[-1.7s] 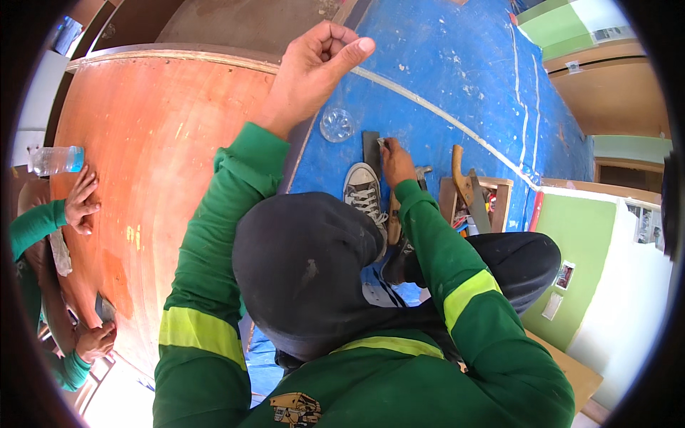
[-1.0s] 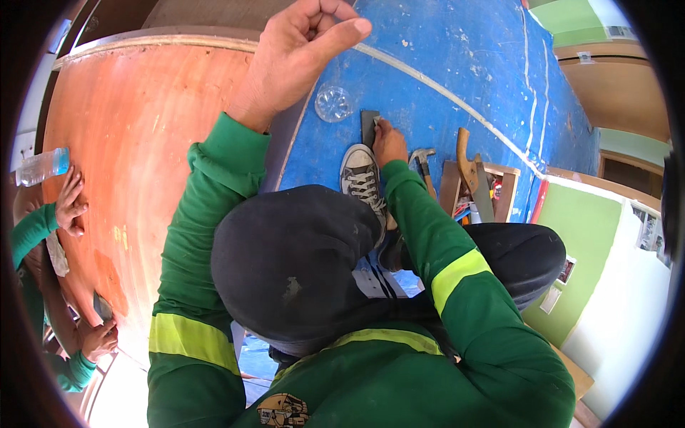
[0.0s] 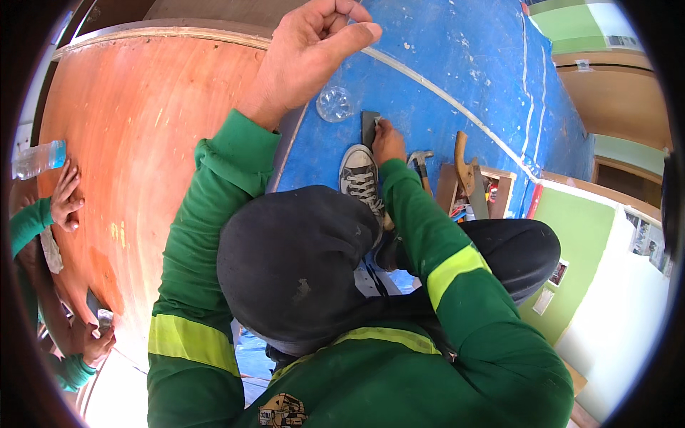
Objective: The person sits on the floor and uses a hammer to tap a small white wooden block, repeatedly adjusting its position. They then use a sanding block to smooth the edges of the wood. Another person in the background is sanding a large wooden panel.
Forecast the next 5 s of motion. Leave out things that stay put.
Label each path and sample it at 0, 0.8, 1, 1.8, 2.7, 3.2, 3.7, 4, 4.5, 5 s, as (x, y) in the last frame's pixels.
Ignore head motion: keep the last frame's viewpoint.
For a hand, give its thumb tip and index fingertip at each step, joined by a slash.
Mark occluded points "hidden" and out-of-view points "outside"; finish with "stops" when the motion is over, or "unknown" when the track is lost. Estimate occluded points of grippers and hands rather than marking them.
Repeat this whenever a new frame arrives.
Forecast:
flat metal plane blade: (377, 123) (375, 129) (377, 135) (377, 121) (377, 151) (377, 129) (373, 140) (371, 130) (375, 145) (373, 118)

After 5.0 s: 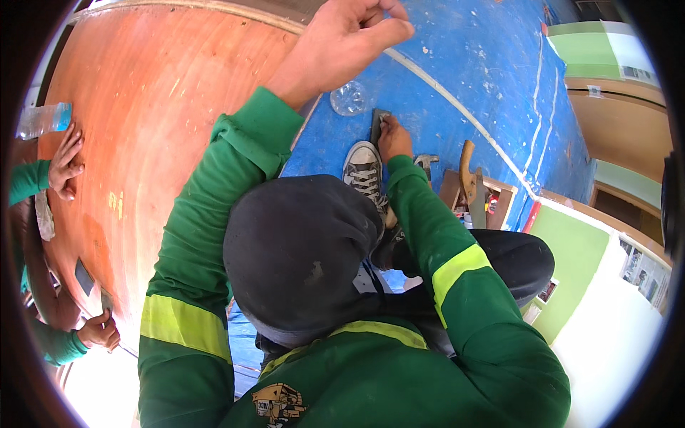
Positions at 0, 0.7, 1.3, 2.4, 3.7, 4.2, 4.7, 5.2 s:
flat metal plane blade: (383, 119) (377, 112) (394, 137) (388, 131) (385, 152) (390, 118) (384, 150) (383, 133)
left hand: (409, 29)/(408, 26) (402, 30)/(402, 30) (404, 33)/(407, 27) (406, 34)/(408, 23) (405, 35)/(407, 16) (401, 33)/(401, 10) (401, 33)/(402, 9) (388, 26)/(380, 5)
right hand: (384, 128)/(384, 124) (379, 115)/(381, 111) (394, 139)/(392, 134) (391, 146)/(387, 122) (391, 159)/(386, 135) (393, 142)/(388, 115) (390, 161)/(386, 136) (389, 154)/(384, 127)

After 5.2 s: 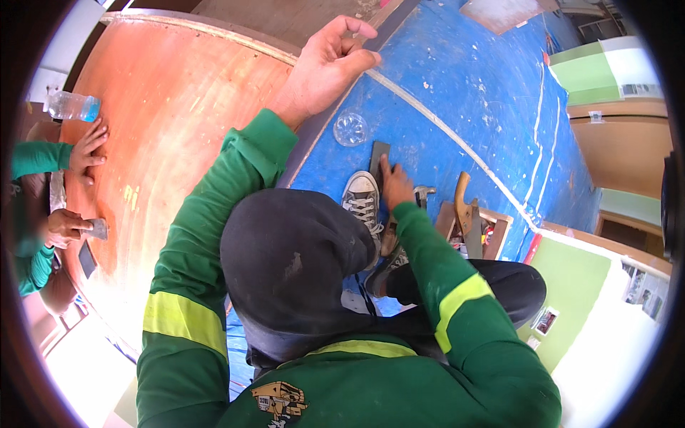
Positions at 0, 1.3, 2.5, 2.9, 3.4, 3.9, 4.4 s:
flat metal plane blade: (385, 164) (538, 164) (520, 193) (530, 189) (530, 221) (579, 205) (580, 231)
left hand: (377, 59)/(372, 40) (550, 190)/(538, 118) (528, 177)/(518, 134) (534, 181)/(527, 147) (541, 222)/(540, 204) (428, 162)/(405, 139) (377, 168)/(359, 154)
right hand: (391, 184)/(387, 158) (551, 182)/(528, 162) (525, 200)/(505, 185) (536, 191)/(516, 188) (535, 203)/(513, 208) (591, 201)/(566, 196) (593, 228)/(572, 220)

